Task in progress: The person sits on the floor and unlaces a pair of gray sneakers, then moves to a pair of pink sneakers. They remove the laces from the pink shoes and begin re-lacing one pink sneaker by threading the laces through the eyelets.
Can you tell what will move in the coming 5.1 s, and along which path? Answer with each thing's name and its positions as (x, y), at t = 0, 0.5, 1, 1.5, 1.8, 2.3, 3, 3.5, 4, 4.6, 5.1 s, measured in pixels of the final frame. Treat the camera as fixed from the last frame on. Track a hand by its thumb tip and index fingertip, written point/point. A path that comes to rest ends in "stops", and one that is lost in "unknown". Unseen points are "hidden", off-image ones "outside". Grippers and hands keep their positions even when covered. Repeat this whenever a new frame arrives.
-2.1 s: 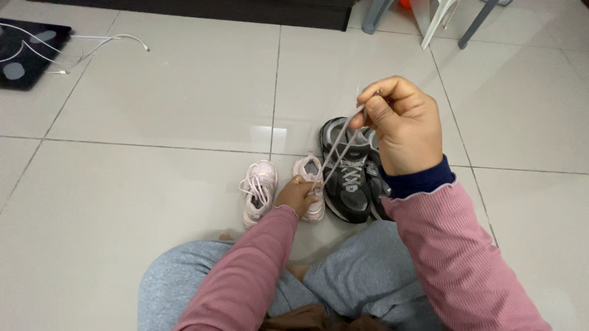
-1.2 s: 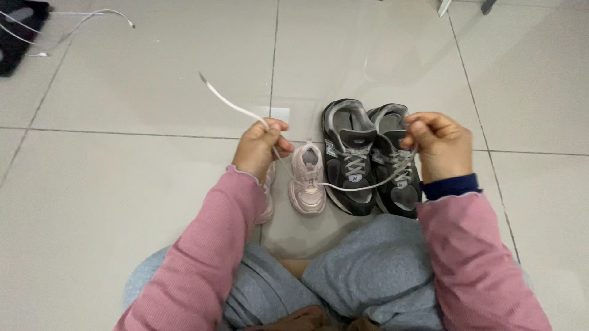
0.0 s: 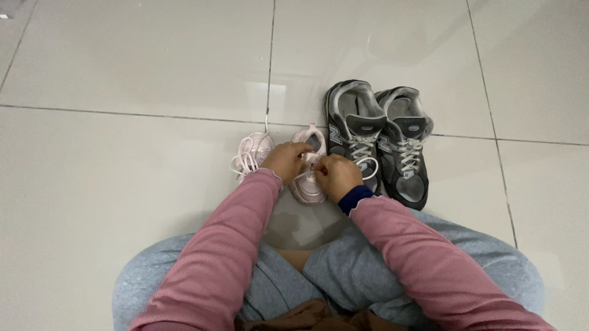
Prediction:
pale pink shoelace: (318, 169) (314, 166) (313, 166) (311, 165) (310, 165) (309, 165) (311, 164) (312, 163) (295, 161) (258, 127) (281, 152)
left hand: (306, 164)/(311, 149) (304, 160)/(297, 146) (305, 161)/(296, 163) (304, 169)/(301, 165) (303, 171)/(302, 165) (304, 170)/(303, 164) (310, 171)/(302, 168) (310, 165)/(306, 163) (277, 143)/(272, 142) (144, 62)/(143, 64) (258, 117)/(246, 114)
right hand: (318, 172)/(321, 169) (316, 168)/(318, 165) (315, 167)/(315, 164) (314, 166)/(314, 162) (312, 166)/(311, 160) (314, 165)/(313, 161) (316, 164)/(313, 161) (317, 162)/(316, 158) (309, 170)/(312, 158) (309, 171)/(314, 157) (298, 190)/(293, 185)

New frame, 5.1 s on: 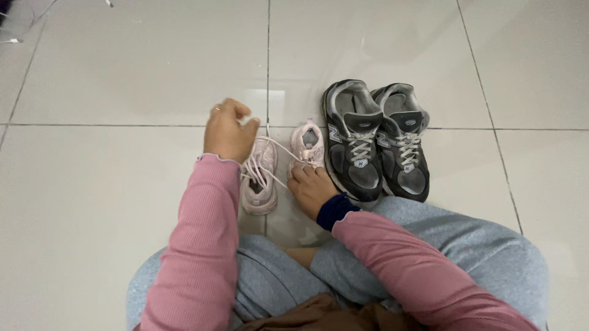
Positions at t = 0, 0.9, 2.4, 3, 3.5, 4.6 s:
pale pink shoelace: (281, 154) (299, 167) (282, 141) stops
left hand: (257, 121)/(245, 118) (298, 127)/(301, 140) (310, 159)/(306, 156) (306, 156)/(303, 157) (306, 154)/(305, 156) (310, 156)/(311, 156)
right hand: (298, 192)/(293, 186) (293, 191)/(291, 189) (310, 163)/(315, 136) (313, 162)/(321, 149) (324, 157)/(318, 147) (321, 157)/(323, 145)

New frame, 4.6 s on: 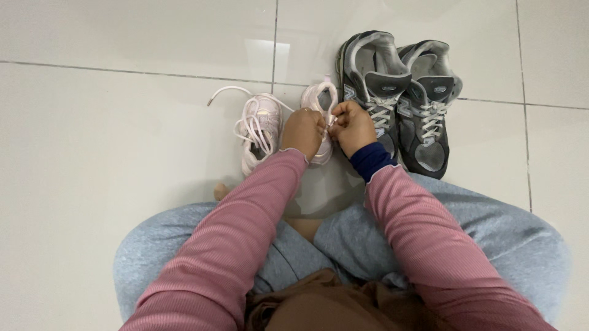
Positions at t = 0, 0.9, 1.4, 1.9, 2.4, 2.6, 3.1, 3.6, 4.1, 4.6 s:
small pink sneaker: (320, 122) (326, 120) (325, 123) (323, 129) (313, 133) stops
pale pink shoelace: (293, 110) (341, 123) (388, 111) (348, 131) (325, 135) (327, 133) (343, 131) (332, 134) stops
left hand: (320, 127)/(321, 127) (332, 137)/(331, 109) (336, 142)/(328, 111) (319, 135)/(318, 92) (267, 122)/(268, 123) (236, 108)/(234, 107) (262, 109)/(262, 99) (312, 138)/(318, 119) (309, 134)/(315, 119) (314, 128)/(316, 119)
right hand: (331, 128)/(335, 115) (372, 111)/(380, 93) (549, 87)/(557, 65) (354, 140)/(356, 120) (354, 129)/(356, 139) (387, 98)/(384, 102) (538, 59)/(559, 33) (344, 129)/(339, 127) (344, 133)/(342, 128) (343, 136)/(344, 130)

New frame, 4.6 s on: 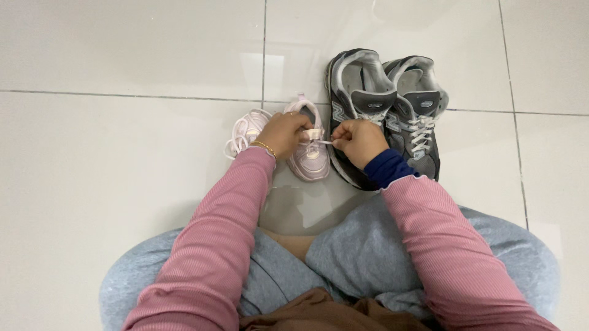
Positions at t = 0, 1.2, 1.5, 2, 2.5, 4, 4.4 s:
pale pink shoelace: (324, 143) (318, 144) (326, 143) (325, 152) (326, 152) (319, 148) (321, 155)
left hand: (307, 138)/(309, 129) (300, 141)/(306, 129) (306, 147)/(308, 130) (313, 139)/(317, 129) (314, 138)/(322, 131) (311, 135)/(324, 133) (301, 128)/(316, 118)
right hand: (336, 145)/(337, 139) (321, 147)/(324, 141) (336, 148)/(338, 139) (325, 151)/(330, 141) (327, 149)/(334, 140) (321, 149)/(327, 138) (321, 150)/(324, 143)

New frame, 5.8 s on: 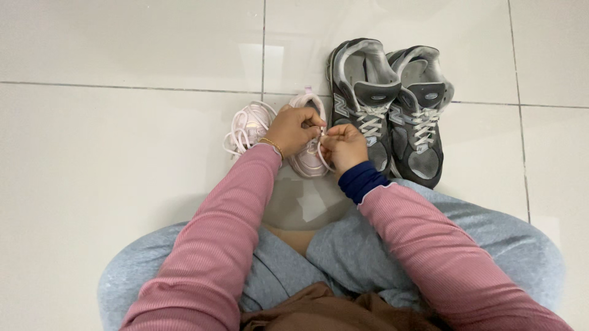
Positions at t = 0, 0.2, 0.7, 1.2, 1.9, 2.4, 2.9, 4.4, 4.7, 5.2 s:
pale pink shoelace: (320, 149) (319, 149) (319, 150) (317, 150) (318, 149) (323, 148) (321, 148) (324, 152) (331, 147) (340, 123)
right hand: (323, 137)/(330, 133) (323, 139)/(331, 133) (323, 138)/(333, 127) (322, 138)/(333, 128) (321, 137)/(336, 123) (322, 135)/(333, 120) (324, 132)/(338, 119) (324, 131)/(328, 127) (334, 116)/(337, 117) unknown

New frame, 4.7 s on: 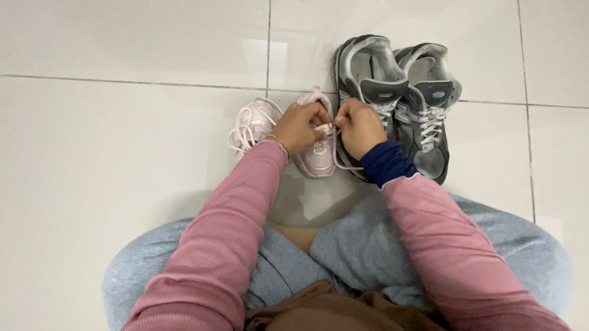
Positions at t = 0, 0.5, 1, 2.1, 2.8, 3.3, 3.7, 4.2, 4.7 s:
small pink sneaker: (315, 134) (315, 134) (315, 134) (315, 136) (315, 136) (319, 137) (313, 135) (324, 119) (324, 120)
pale pink shoelace: (335, 147) (345, 124) (359, 91) (334, 132) (328, 131) (313, 132) (311, 133) (322, 110) (323, 113)
left hand: (325, 137)/(323, 124) (323, 132)/(325, 123) (304, 119)/(309, 107) (302, 53)/(311, 49) (297, 95)/(310, 101) (309, 114)/(307, 113) (300, 127)/(300, 128) (316, 111)/(311, 95) (321, 110)/(310, 94)

